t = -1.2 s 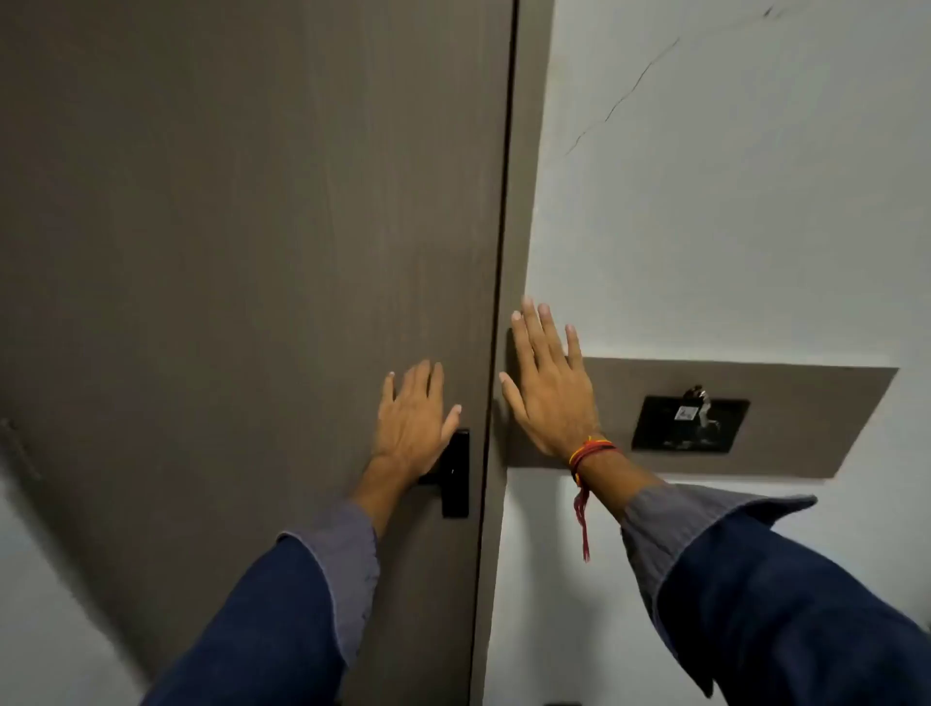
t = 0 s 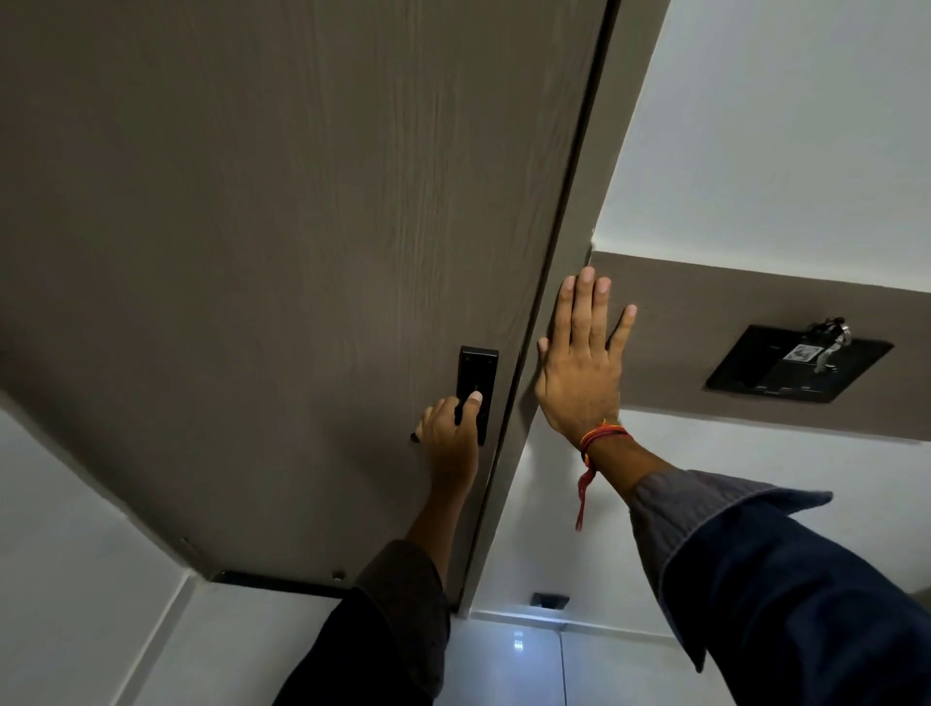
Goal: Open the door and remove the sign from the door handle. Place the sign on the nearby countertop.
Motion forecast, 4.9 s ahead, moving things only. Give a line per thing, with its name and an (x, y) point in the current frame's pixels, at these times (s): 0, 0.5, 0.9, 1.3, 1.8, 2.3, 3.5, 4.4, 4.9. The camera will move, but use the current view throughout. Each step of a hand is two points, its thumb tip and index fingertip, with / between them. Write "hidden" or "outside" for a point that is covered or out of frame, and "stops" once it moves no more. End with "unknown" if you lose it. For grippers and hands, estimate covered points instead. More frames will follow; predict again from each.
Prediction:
brown wooden door: (298, 306) (302, 307) (314, 354) (288, 403) (261, 420) (263, 412) hidden hidden (802, 678)
white do-not-disturb sign: hidden hidden (827, 570) (827, 570) (591, 573) (573, 552) outside outside outside
left hand: (471, 399)/(470, 428) (470, 444)/(445, 462) (468, 499)/(438, 511) (442, 559)/(379, 521) (414, 611)/(348, 562) (411, 619)/(357, 562) outside outside (926, 558)/(912, 523)
right hand: (547, 331)/(582, 281) (552, 337)/(581, 276) (548, 368)/(570, 297) (540, 397)/(559, 327) (417, 479)/(418, 461) (401, 424)/(425, 448) outside outside outside

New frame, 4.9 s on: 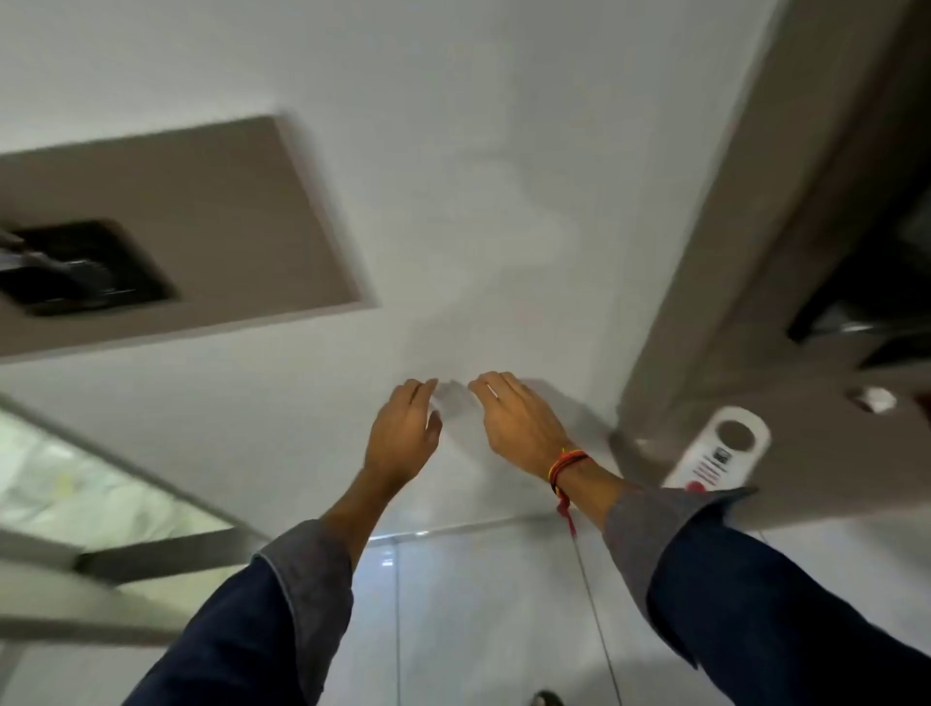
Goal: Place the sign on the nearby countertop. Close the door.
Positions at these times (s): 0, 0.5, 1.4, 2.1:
brown wooden door: (87, 604) outside outside outside
left hand: (432, 415)/(429, 383) outside outside outside
right hand: (503, 412)/(478, 385) outside outside outside

